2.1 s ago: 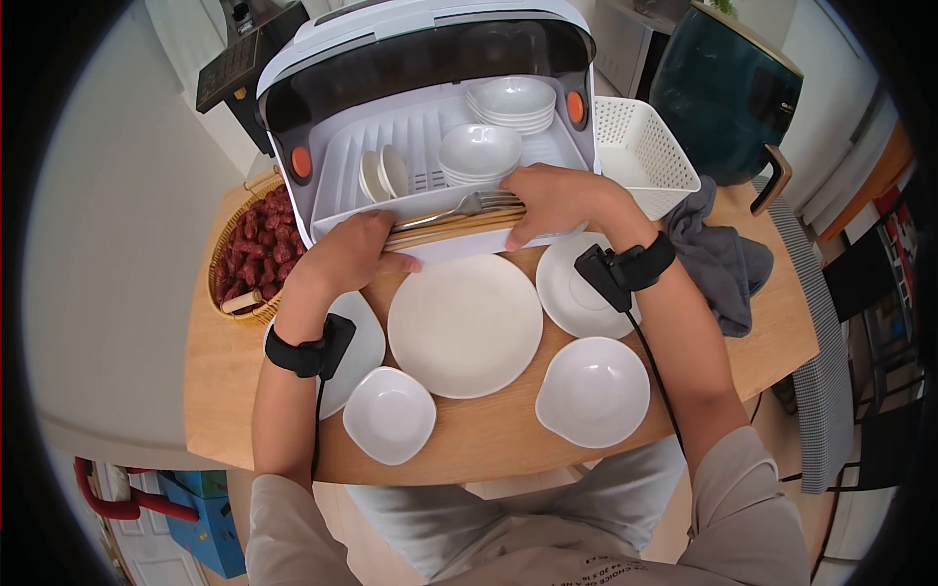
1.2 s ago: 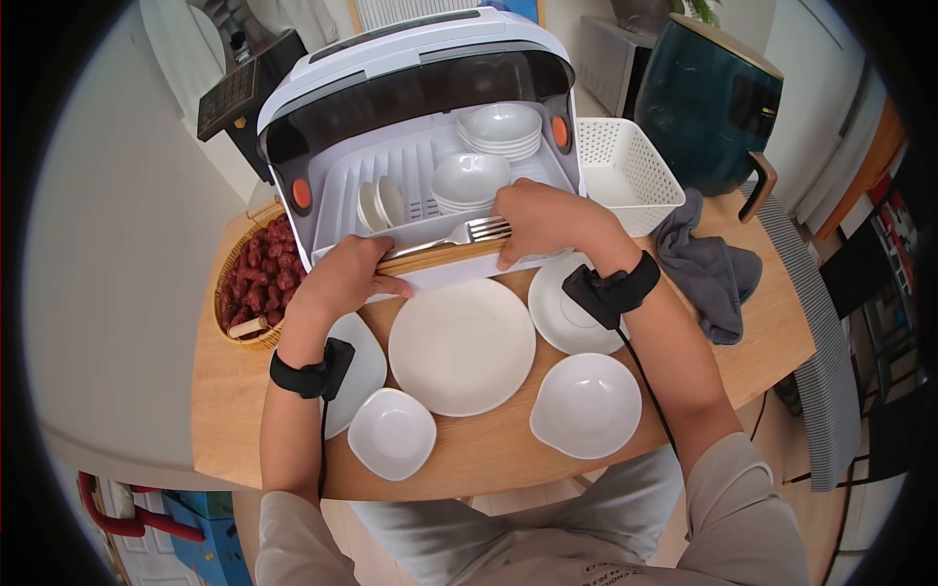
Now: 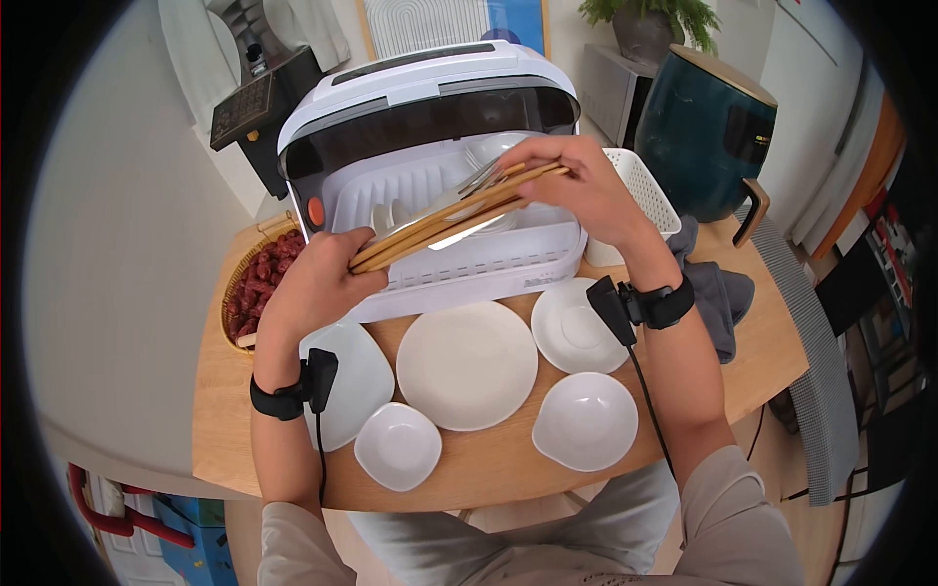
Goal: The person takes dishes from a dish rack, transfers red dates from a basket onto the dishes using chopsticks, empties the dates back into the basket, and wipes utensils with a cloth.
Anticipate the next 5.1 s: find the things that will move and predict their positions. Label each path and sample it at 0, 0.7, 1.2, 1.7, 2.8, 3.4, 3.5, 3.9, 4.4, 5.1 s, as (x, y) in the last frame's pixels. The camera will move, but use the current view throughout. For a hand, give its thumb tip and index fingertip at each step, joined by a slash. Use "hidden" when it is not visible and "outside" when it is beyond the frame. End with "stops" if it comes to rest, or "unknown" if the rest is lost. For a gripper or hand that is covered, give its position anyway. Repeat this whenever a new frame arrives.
bundle of wooden chopsticks and metal forks: (447, 220) (414, 247) (403, 271) (404, 272) (419, 244) (436, 246) (447, 237) (694, 146) (620, 203) (618, 216)
left hand: (376, 273)/(362, 265) (377, 268)/(371, 248) (391, 270)/(391, 271) (404, 278)/(395, 255) (349, 200)/(376, 218) (385, 228)/(379, 204) (363, 215)/(372, 188) (305, 206)/(322, 206) (326, 242)/(336, 279) (331, 242)/(336, 288)
right hand: (518, 184)/(499, 175) (484, 209)/(464, 204) (494, 287)/(497, 257) (490, 269)/(484, 255) (510, 246)/(505, 221) (500, 266)/(513, 233) (532, 240)/(534, 212) (707, 198)/(725, 182) (632, 226)/(651, 207) (640, 221)/(642, 211)

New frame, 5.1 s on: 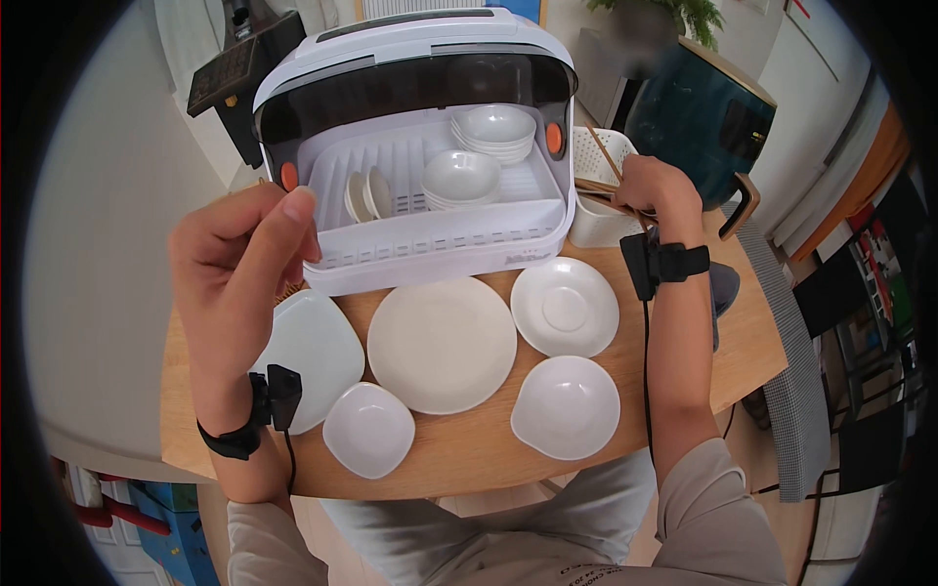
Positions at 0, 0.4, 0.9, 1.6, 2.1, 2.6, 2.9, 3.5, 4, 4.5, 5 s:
bundle of wooden chopsticks and metal forks: (611, 196) (614, 198) (627, 209) stops
pair of wooden chopsticks: (613, 164) (619, 153) (628, 145) (623, 44) (417, 190) (419, 207) (433, 228) (480, 229) (428, 256) (460, 261) (400, 258)
gray cloth: (723, 290) (723, 290) (723, 290) (723, 290) (723, 290) (723, 290) (723, 290) (723, 290) (683, 290) (817, 298) (370, 313)
left hand: (301, 200)/(304, 254) (306, 199)/(308, 254) (307, 201)/(309, 256) (328, 216)/(323, 191) (386, 229)/(354, 154) (377, 228)/(366, 177) (405, 243)/(403, 233) (362, 286)/(389, 250) (333, 288)/(342, 266) (368, 288)/(377, 268) (290, 312)/(293, 285)
right hand: (631, 204)/(632, 194) (643, 190)/(638, 195) (643, 176)/(639, 173) (652, 90)/(659, 107) (506, 214)/(525, 225) (517, 220)/(542, 233) (512, 228)/(516, 235) (667, 187)/(654, 174) (694, 299)/(708, 288) (895, 295)/(888, 258) (468, 267)/(445, 216)

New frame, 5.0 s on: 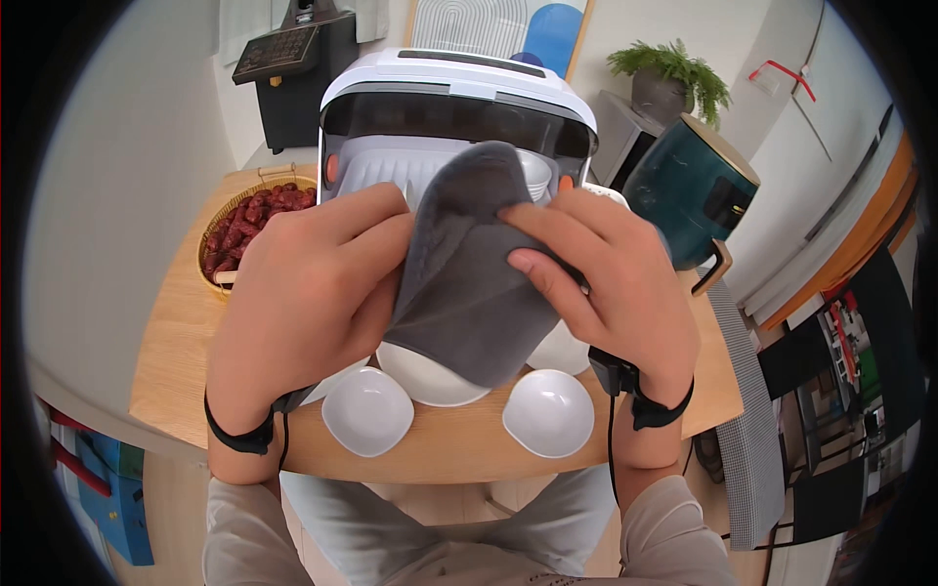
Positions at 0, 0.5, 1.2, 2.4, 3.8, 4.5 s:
pair of wooden chopsticks: (479, 247) (438, 234) (436, 241) (415, 162) (385, 147) (409, 163)
gray cloth: (476, 271) (527, 288) (496, 277) (454, 281) (486, 244) (544, 255)
left hand: (391, 264)/(409, 242) (377, 242)/(383, 226) (405, 248)/(405, 239) (420, 175)/(434, 169) (400, 164)/(413, 152) (416, 180)/(428, 172)
right hand: (532, 260)/(526, 223) (580, 243)/(582, 234) (544, 247)/(549, 230) (485, 261)/(471, 236) (484, 260)/(481, 180) (564, 203)/(535, 160)

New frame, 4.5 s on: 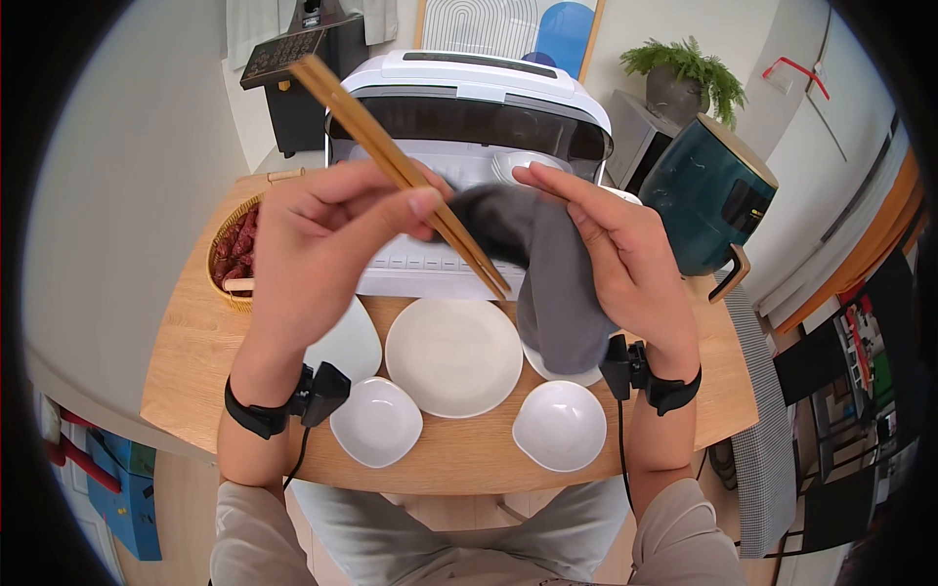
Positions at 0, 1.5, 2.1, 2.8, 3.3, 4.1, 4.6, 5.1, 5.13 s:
pair of wooden chopsticks: (407, 176) (413, 177) (408, 164) (322, 137) (549, 179) (518, 239) (436, 257) (452, 257) (456, 251)
gray cloth: (554, 271) (523, 288) (498, 297) (521, 288) (495, 284) (668, 189) (501, 293) (506, 307) (509, 304)
left hand: (415, 195)/(429, 185) (420, 186)/(434, 182) (403, 167)/(431, 159) (318, 125)/(360, 134) (481, 253)/(480, 273) (465, 270)/(466, 268) (449, 278)/(461, 236) (460, 272)/(472, 234) (457, 271)/(467, 232)
right hand: (576, 214)/(544, 169) (606, 216)/(622, 187) (516, 243)/(516, 234) (567, 214)/(559, 215) (542, 208)/(513, 192) (639, 233)/(646, 180) (493, 268)/(491, 235) (519, 267)/(525, 233) (526, 264)/(532, 230)

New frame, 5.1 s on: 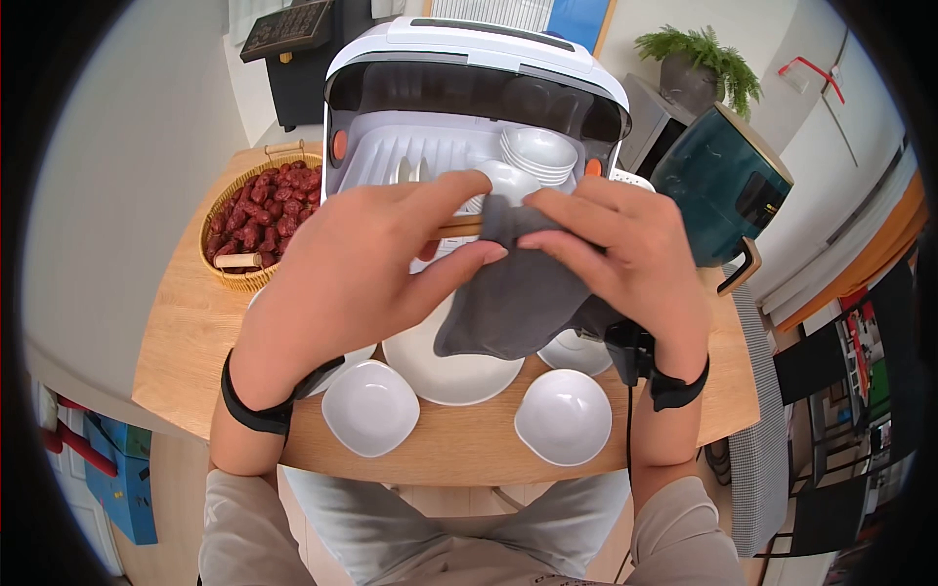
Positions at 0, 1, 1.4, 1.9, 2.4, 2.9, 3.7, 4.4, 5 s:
pair of wooden chopsticks: (462, 226) (392, 132) (392, 127) (424, 127) (426, 192) (442, 189) (381, 127) (345, 117) (346, 95)
gray cloth: (519, 287) (559, 241) (579, 249) (575, 280) (532, 289) (528, 291) (456, 261) (485, 268) (516, 267)
left hand: (462, 248)/(474, 204) (383, 108)/(413, 128) (412, 125)/(419, 117) (471, 182)/(469, 163) (503, 266)/(507, 246) (516, 265)/(518, 241) (435, 166)/(443, 153) (366, 102)/(414, 132) (351, 102)/(380, 93)
right hand: (540, 243)/(548, 205) (674, 134)/(620, 136) (676, 164)/(632, 183) (640, 192)/(629, 204) (574, 174)/(567, 172) (555, 176)/(558, 165) (479, 263)/(487, 245) (522, 244)/(566, 249) (573, 214)/(598, 220)

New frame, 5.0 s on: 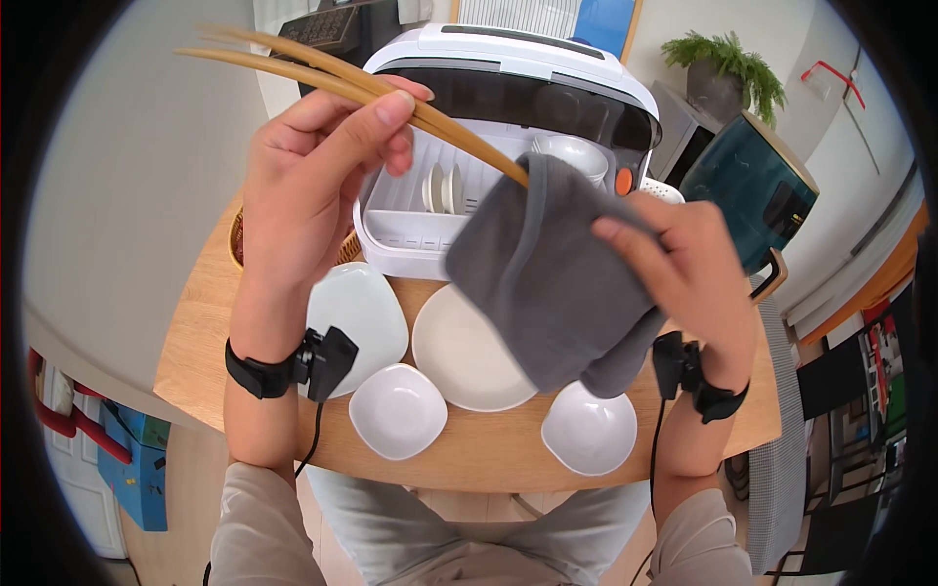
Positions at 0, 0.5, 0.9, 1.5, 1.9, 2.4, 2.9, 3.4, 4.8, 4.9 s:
pair of wooden chopsticks: (388, 100) (472, 194) (506, 245) hidden hidden hidden hidden hidden hidden hidden
pair of wooden chopsticks: hidden hidden hidden hidden hidden (712, 217) (625, 268) (527, 252) (496, 192) (483, 210)
gray cloth: (554, 275) (718, 252) (742, 304) (692, 334) (692, 334) (692, 334) (692, 334) (687, 336) (688, 254) (700, 245)
left hand: (395, 107)/(422, 99) (461, 212)/(450, 208) (467, 239)/(468, 231) (475, 254)/(474, 241) (493, 255)/(495, 236) (496, 262)/(498, 241) (514, 280)/(552, 235) (479, 283)/(459, 259) (450, 214)/(438, 210) (441, 222)/(424, 225)
right hand: (610, 224)/(634, 231) (788, 176)/(775, 165) (815, 256)/(807, 239) (744, 273)/(749, 271) (698, 276)/(707, 273) (744, 236)/(749, 239) (735, 300)/(736, 279) (708, 297)/(701, 285) (773, 191)/(770, 165) (783, 187)/(782, 163)

